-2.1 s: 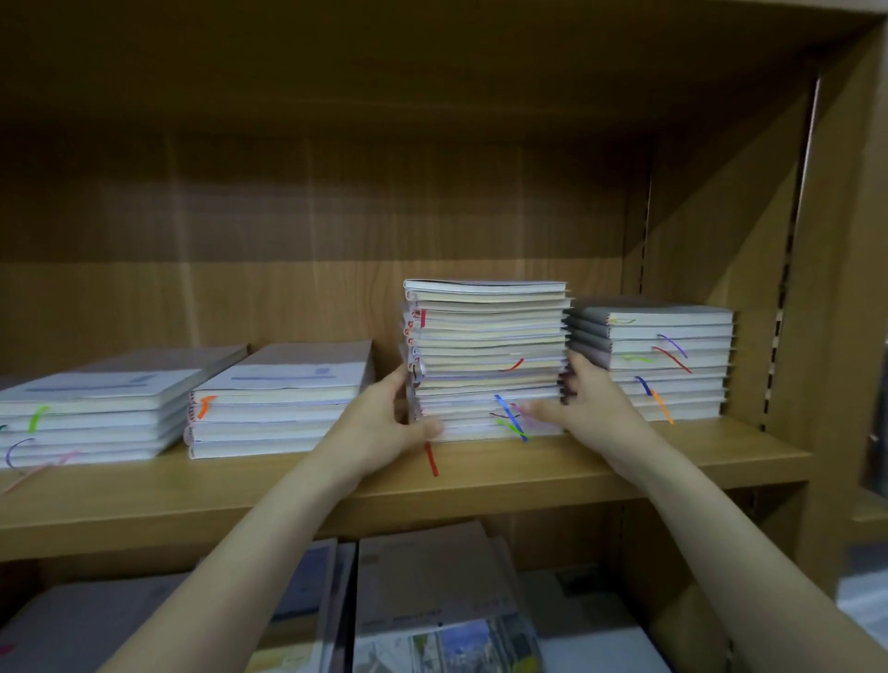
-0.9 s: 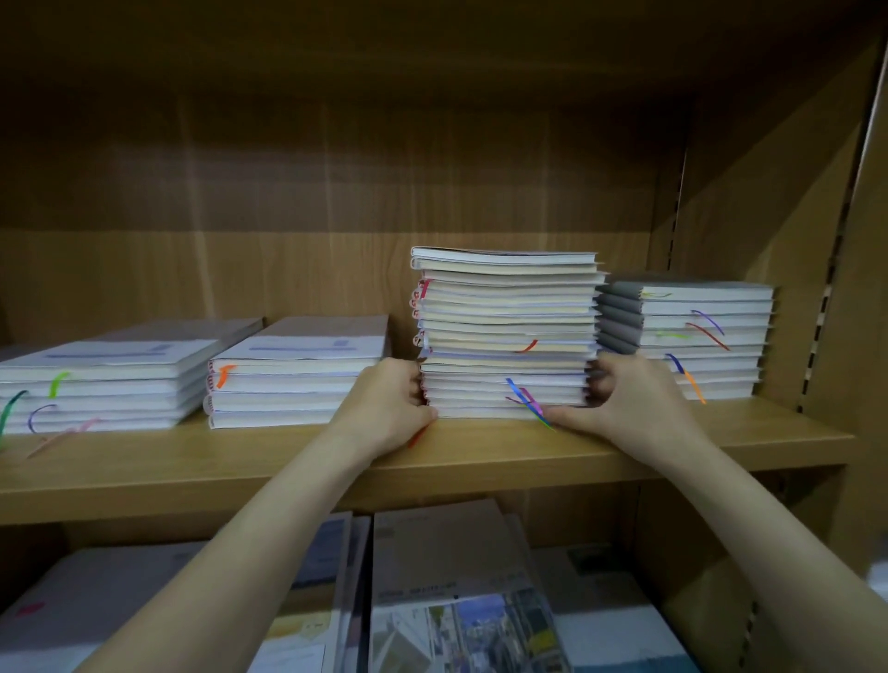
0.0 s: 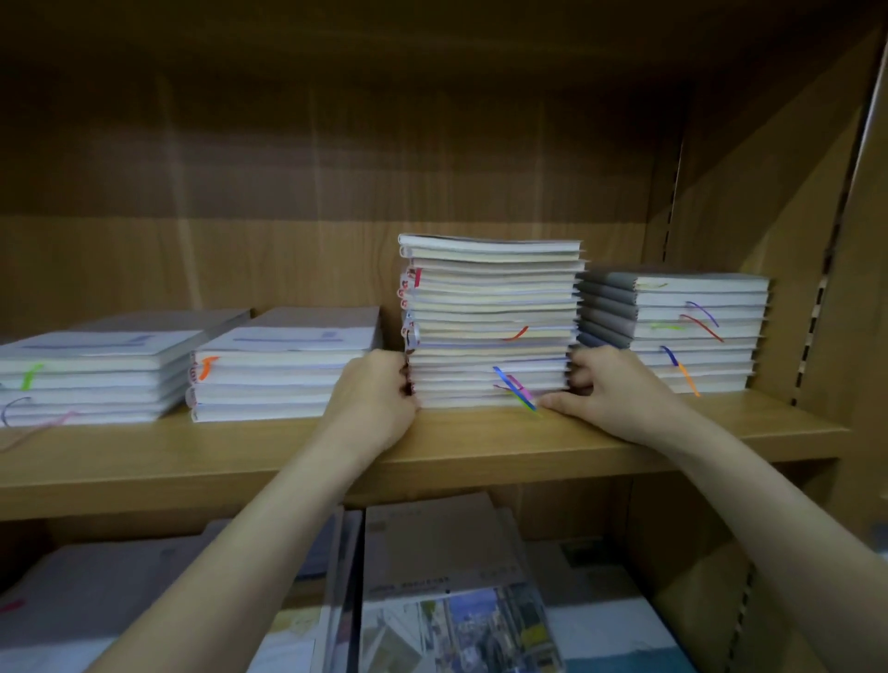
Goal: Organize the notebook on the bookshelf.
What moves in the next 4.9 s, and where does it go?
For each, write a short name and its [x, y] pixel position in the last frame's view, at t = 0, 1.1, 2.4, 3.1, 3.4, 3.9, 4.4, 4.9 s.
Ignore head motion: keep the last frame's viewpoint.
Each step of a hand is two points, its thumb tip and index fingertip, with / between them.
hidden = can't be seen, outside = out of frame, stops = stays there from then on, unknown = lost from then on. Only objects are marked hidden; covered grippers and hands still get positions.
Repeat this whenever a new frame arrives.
left hand: [413, 388]/[413, 383] [447, 310]/[431, 269] [468, 315]/[408, 223] [428, 345]/[421, 305] [430, 344]/[424, 308] [446, 363]/[419, 300] [454, 356]/[436, 299] [445, 325]/[442, 312]
right hand: [533, 392]/[573, 384] [535, 297]/[557, 269] [557, 248]/[574, 202] [517, 326]/[532, 312] [519, 317]/[529, 326] [530, 303]/[552, 274] [516, 321]/[548, 283] [520, 316]/[551, 282]

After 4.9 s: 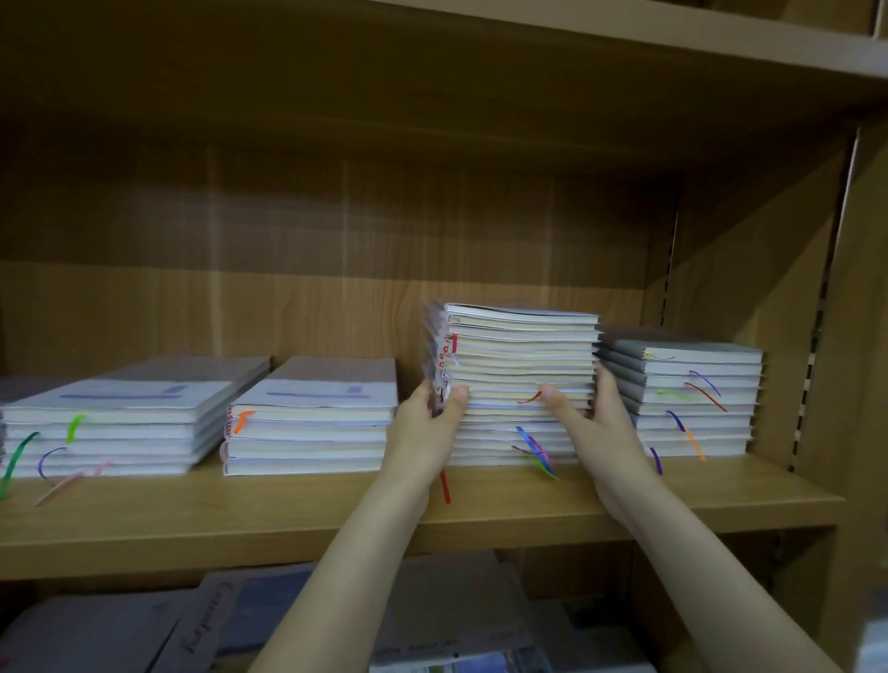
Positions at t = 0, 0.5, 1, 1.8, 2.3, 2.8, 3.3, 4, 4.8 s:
left hand: [470, 388]/[465, 374] [467, 421]/[453, 386] [456, 417]/[467, 394] [452, 427]/[446, 404] [457, 453]/[437, 401] [484, 435]/[425, 352] [474, 403]/[431, 315] [478, 316]/[475, 287] [479, 452]/[443, 358]
right hand: [540, 382]/[566, 349] [540, 387]/[549, 369] [541, 393]/[574, 369] [544, 438]/[545, 395] [535, 455]/[546, 377] [532, 413]/[580, 344] [556, 356]/[595, 313] [562, 308]/[559, 313] [521, 431]/[583, 344]

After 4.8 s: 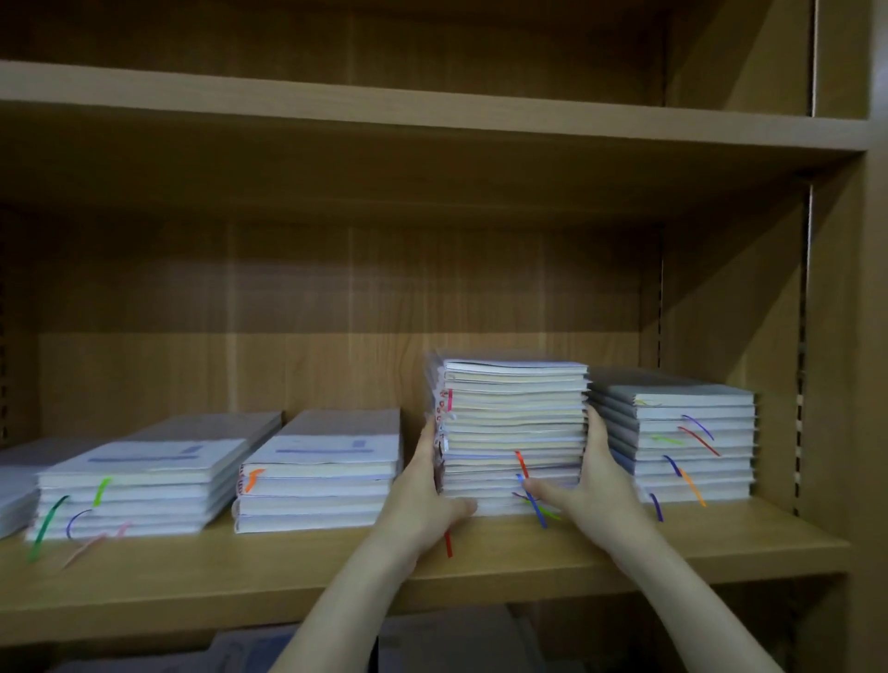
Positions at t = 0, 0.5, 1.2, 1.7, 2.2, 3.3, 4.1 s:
left hand: [479, 503]/[442, 410] [479, 493]/[447, 411] [465, 458]/[462, 422] [465, 376]/[435, 340] [461, 388]/[429, 343] [557, 454]/[577, 414] [505, 387]/[460, 362]
right hand: [518, 481]/[574, 393] [525, 476]/[570, 399] [556, 438]/[549, 451] [549, 368]/[558, 337] [647, 370]/[646, 335] [658, 424]/[685, 337] [553, 347]/[559, 350]

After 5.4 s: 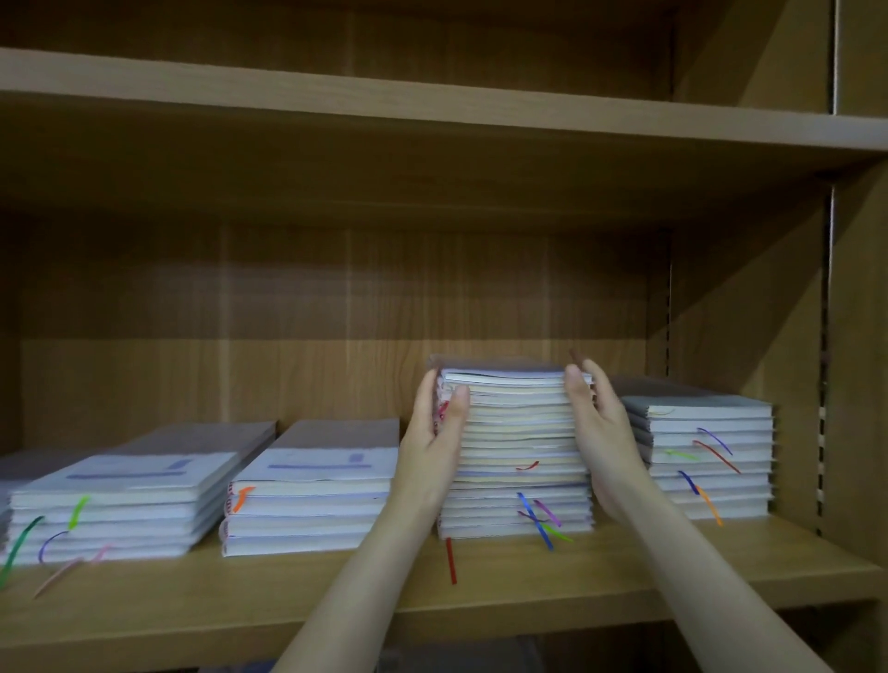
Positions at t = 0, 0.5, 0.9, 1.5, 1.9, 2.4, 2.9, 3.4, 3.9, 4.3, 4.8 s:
left hand: [465, 386]/[442, 353] [452, 370]/[465, 372] [468, 385]/[466, 365] [446, 381]/[437, 359] [456, 393]/[435, 371] [451, 408]/[436, 376] [451, 390]/[440, 371] [446, 490]/[439, 440] [468, 505]/[451, 449] [460, 525]/[443, 445] [447, 523]/[437, 442]
right hand: [567, 363]/[569, 352] [573, 360]/[549, 367] [553, 386]/[549, 366] [571, 381]/[568, 363] [566, 385]/[558, 376] [566, 394]/[561, 376] [573, 388]/[585, 364] [565, 441]/[556, 420] [557, 461]/[553, 434] [542, 514]/[568, 452] [547, 512]/[566, 452]

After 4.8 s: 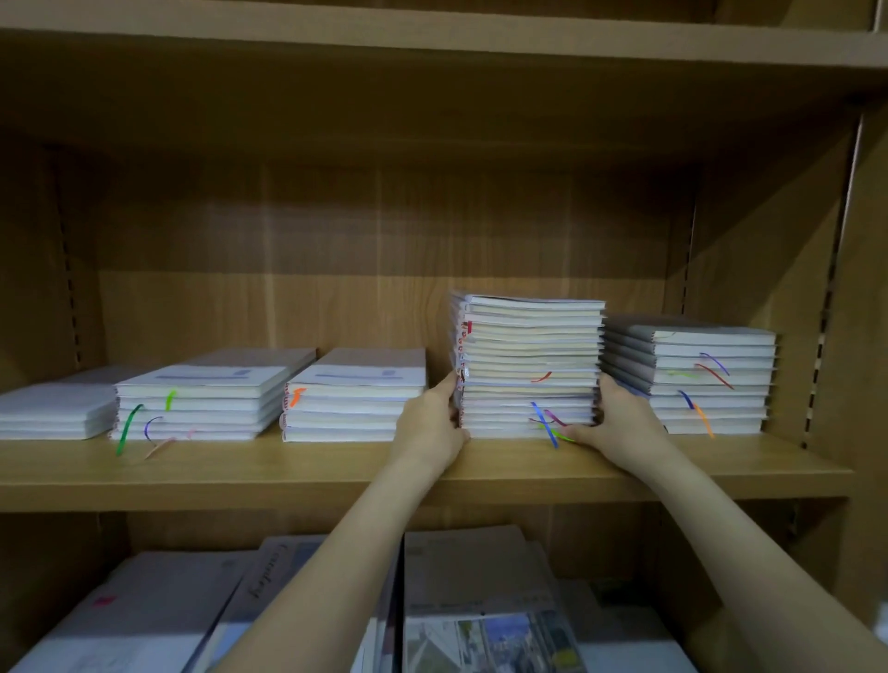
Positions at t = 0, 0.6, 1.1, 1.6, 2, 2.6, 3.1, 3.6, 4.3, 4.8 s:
tall stack of white spiral notebooks: [530, 368] [526, 420] stops
stack of notebooks with street photo cover: [483, 611] [483, 611] [483, 647] [486, 643] [483, 642] [491, 643] [485, 640] [481, 646] [487, 644] [486, 639]
left hand: [467, 429]/[460, 363] [405, 535]/[433, 492] outside/[421, 635] outside/[420, 612] outside/[427, 613] outside/[438, 605] outside/[432, 610] outside/[423, 606] outside/[420, 603] outside/[435, 602]
right hand: [555, 423]/[576, 375] [594, 486]/[598, 442] outside/[533, 629] outside/[538, 617] outside/[532, 621] outside/[558, 615] [526, 657]/[534, 624] outside/[523, 615] outside/[524, 610] outside/[525, 606]

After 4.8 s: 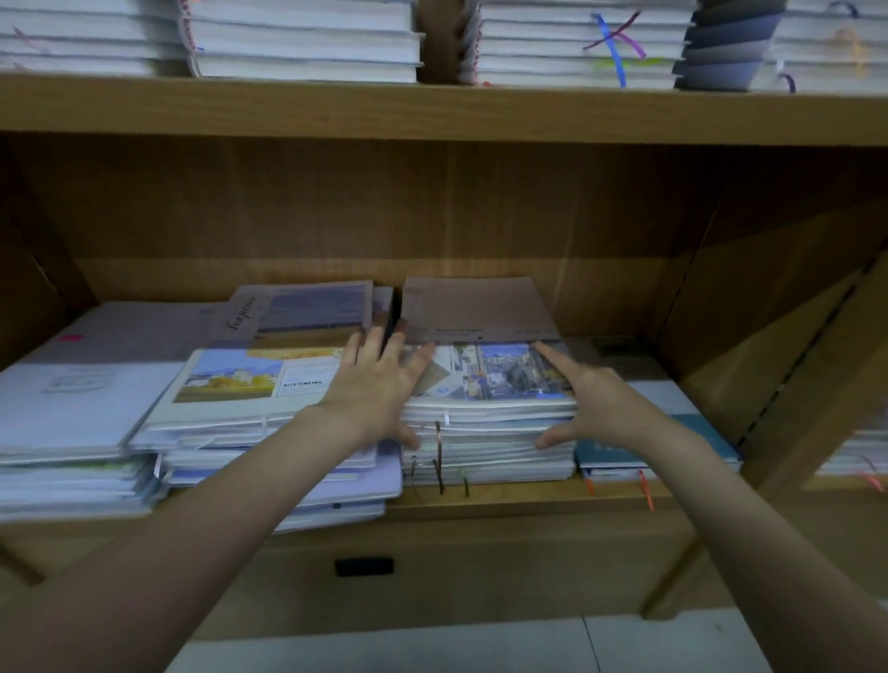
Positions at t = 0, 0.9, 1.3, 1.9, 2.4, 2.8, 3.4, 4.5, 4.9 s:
left hand: [428, 434]/[433, 331] [420, 446]/[446, 351] [415, 447]/[443, 356] [411, 447]/[437, 356] [439, 431]/[444, 347] [439, 430]/[443, 343] [427, 456]/[434, 381] [401, 469]/[455, 383] [402, 456]/[451, 382]
right hand: [528, 447]/[530, 338] [543, 448]/[577, 332] [547, 438]/[587, 329] [566, 402]/[554, 366] [539, 433]/[539, 357] [524, 432]/[530, 346] [538, 438]/[575, 333] [553, 480]/[594, 391] [538, 461]/[568, 417]

